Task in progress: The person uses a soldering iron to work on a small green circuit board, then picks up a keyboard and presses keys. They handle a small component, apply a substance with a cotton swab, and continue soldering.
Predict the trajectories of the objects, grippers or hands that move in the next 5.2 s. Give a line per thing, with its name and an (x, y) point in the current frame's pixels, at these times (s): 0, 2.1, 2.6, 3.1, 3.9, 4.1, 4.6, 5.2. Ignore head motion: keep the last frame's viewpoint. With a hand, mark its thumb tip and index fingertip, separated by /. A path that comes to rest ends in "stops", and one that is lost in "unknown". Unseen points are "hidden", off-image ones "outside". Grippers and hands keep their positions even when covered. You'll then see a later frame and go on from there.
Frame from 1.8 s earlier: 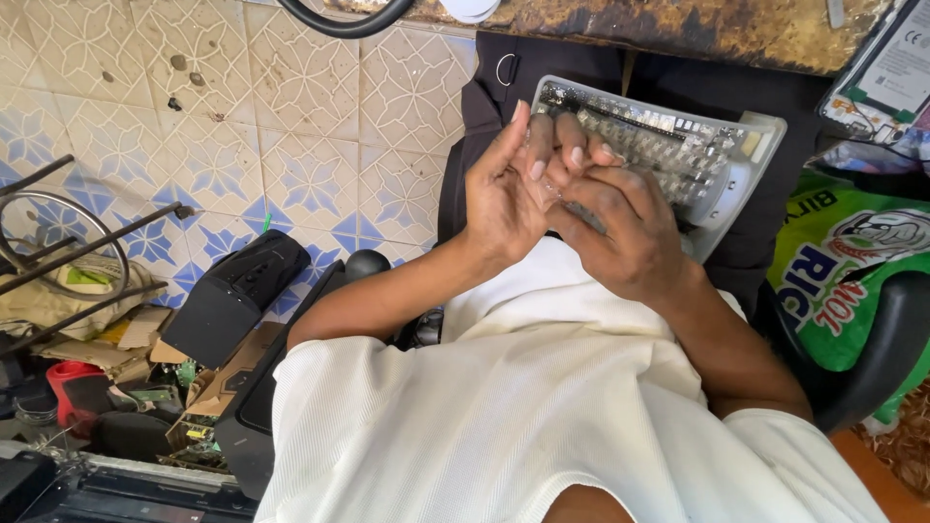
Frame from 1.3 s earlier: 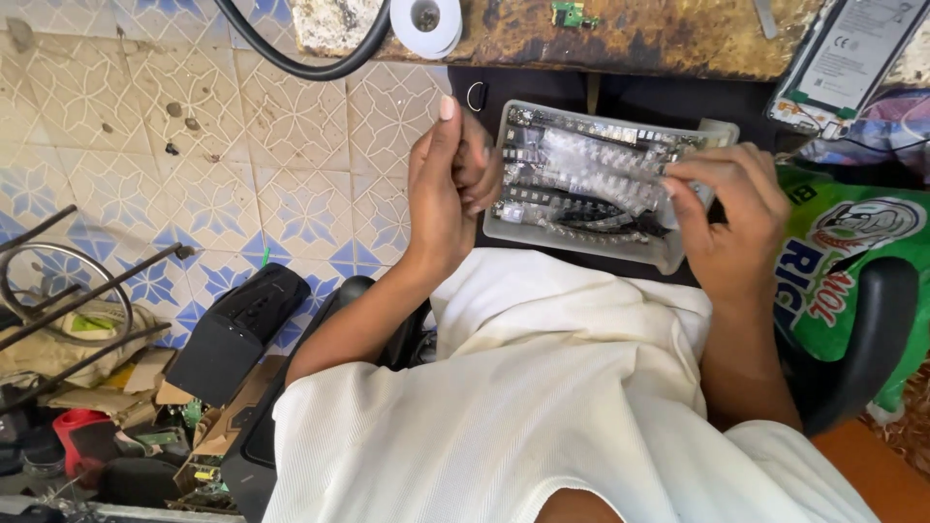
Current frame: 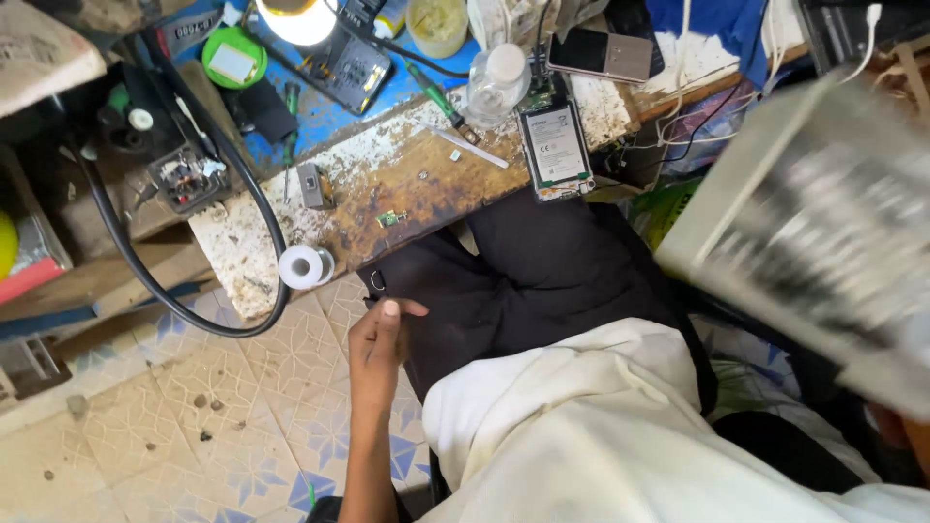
tiny silver charging connector: hidden hidden hidden hidden (394, 314) (388, 313) (413, 299) (442, 282)
small black plug adapter: hidden hidden hidden hidden hidden hidden (460, 285) (472, 266)
left hand: (388, 304)/(425, 311) (233, 223)/(239, 213) (216, 150)/(212, 120) (225, 130)/(214, 124) (353, 291)/(392, 247) (325, 303)/(370, 238) (409, 281)/(424, 269) (433, 283)/(447, 280)

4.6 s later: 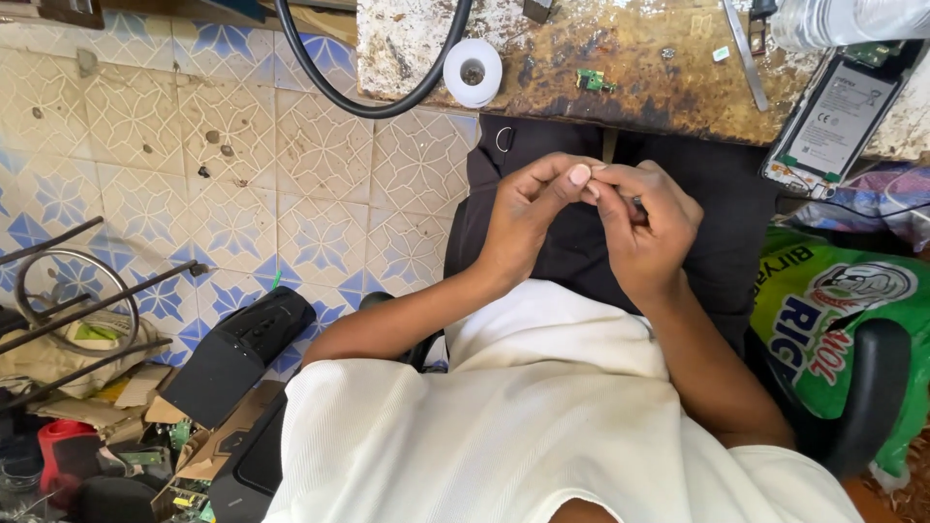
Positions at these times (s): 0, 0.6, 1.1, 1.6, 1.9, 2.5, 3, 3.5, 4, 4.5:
tiny silver charging connector: (572, 192) (614, 194) (590, 174) (590, 177) (585, 172) (585, 172) (590, 171) (596, 175) stops
small black plug adapter: (636, 212) (663, 199) (642, 189) (598, 201) (592, 192) (590, 185) (596, 184) (602, 186) (602, 185) (605, 177)
left hand: (583, 170)/(601, 166) (608, 190)/(618, 196) (578, 174)/(596, 172) (578, 174)/(590, 171) (574, 169)/(584, 164) (572, 172)/(582, 169) (582, 171)/(586, 162) (593, 172)/(594, 167) stops
right hand: (594, 173)/(597, 168) (628, 195)/(628, 169) (645, 197)/(623, 166) (596, 209)/(595, 192) (592, 203)/(591, 179) (605, 197)/(591, 185) (610, 195)/(601, 183) (612, 195)/(604, 187) (613, 193)/(606, 185) (620, 181)/(607, 174)

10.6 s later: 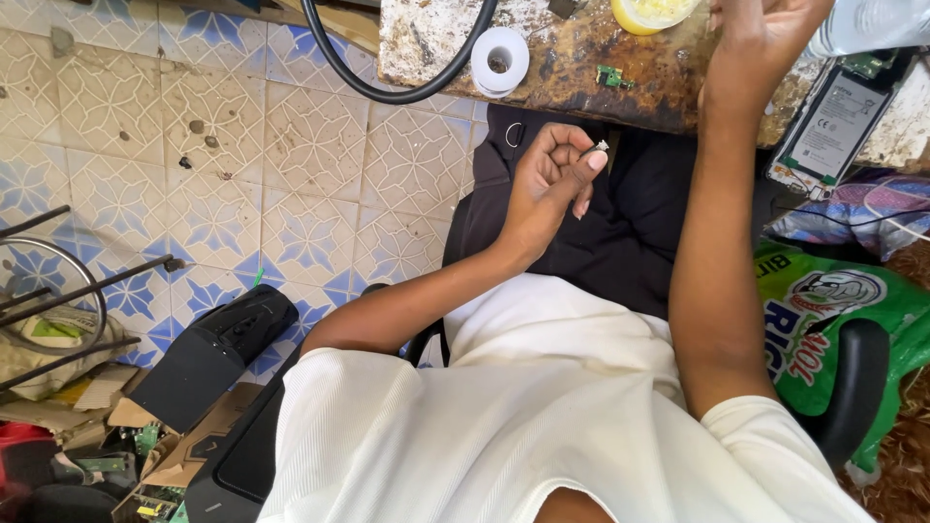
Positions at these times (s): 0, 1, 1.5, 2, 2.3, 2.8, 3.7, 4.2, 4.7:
thin wooden applicator stick: hidden (639, 116) (639, 111) (647, 114) (697, 47) (700, 44) (706, 39) (694, 38) (685, 40)
left hand: (598, 157)/(586, 153) (583, 147)/(589, 139) (581, 146)/(596, 143) (573, 139)/(591, 145) stops
right hand: outside (652, 108)/(652, 111) (650, 104)/(652, 107) (666, 105)/(666, 109) (717, 61)/(732, 56) (751, 27)/outside (723, 54)/(724, 65) (709, 46)/(708, 73) (707, 51)/(699, 78)

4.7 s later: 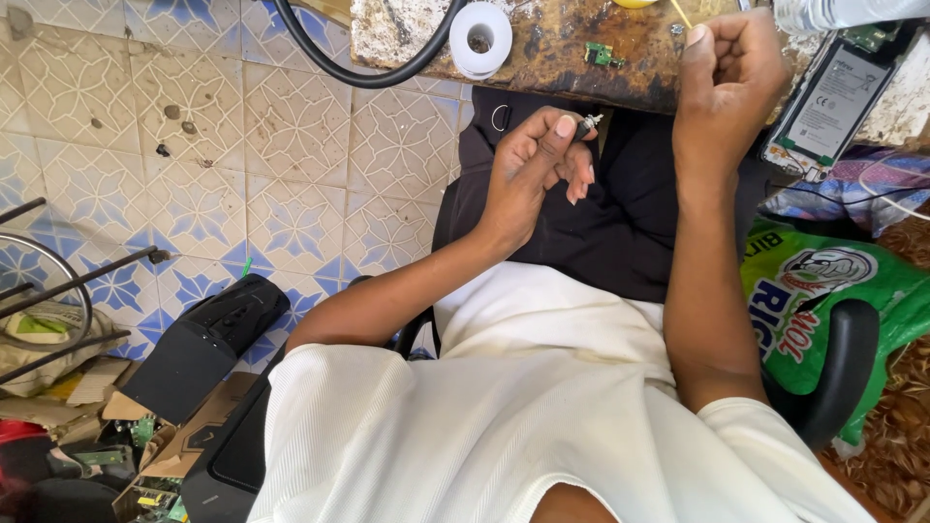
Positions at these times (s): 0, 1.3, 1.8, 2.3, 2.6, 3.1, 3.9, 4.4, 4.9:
tiny silver charging connector: (591, 121) (566, 109) (564, 110) (565, 111) (563, 106) stops
small black plug adapter: (581, 129) (557, 118) stops
thin wooden applicator stick: (682, 13) (596, 115) (596, 110) (594, 112) (599, 105) (595, 110) (598, 111) (596, 112) (599, 104)
left hand: (567, 125)/(582, 144) (541, 115)/(562, 113) stops
right hand: (705, 26)/(697, 55) (618, 117)/(626, 131) (617, 113)/(626, 125) (620, 111)/(625, 126) (627, 104)/(633, 119) (623, 107)/(626, 120) (627, 108)/(629, 123) stops

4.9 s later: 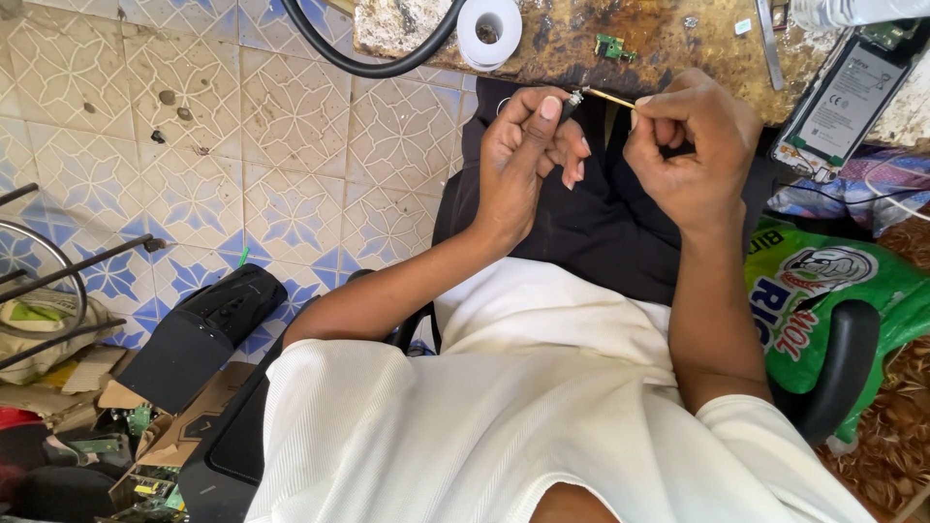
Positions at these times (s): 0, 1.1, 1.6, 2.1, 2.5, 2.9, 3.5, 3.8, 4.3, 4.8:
tiny silver charging connector: (575, 96) (581, 99) (584, 98) (584, 146) (480, 67) (474, 52) (511, 65) (515, 65) (512, 63) (503, 37)
small black plug adapter: (567, 109) (571, 108) (573, 106) (570, 151) (475, 80) (467, 64) (499, 77) (501, 76) (500, 76) (494, 50)
white solder wire spool: (488, 28) (488, 28) (488, 28) (488, 28) (477, 32) (501, 26) (508, 19) (511, 21) (512, 23) (516, 8)
left hand: (551, 107)/(569, 105) (563, 116)/(557, 107) (574, 117)/(558, 105) (566, 161)/(558, 159) (473, 96)/(463, 72) (470, 78)/(458, 61) (504, 88)/(495, 73) (508, 86)/(496, 71) (509, 84)/(493, 67) (498, 64)/(486, 50)
right hand: (645, 97)/(642, 116) (623, 114)/(627, 119) (741, 3)/(726, 17) outside (499, 41)/(453, 2) (531, 53)/outside (539, 35)/(536, 5) (532, 66)/(532, 60) (534, 74)/(525, 73) (554, 56)/(537, 39)

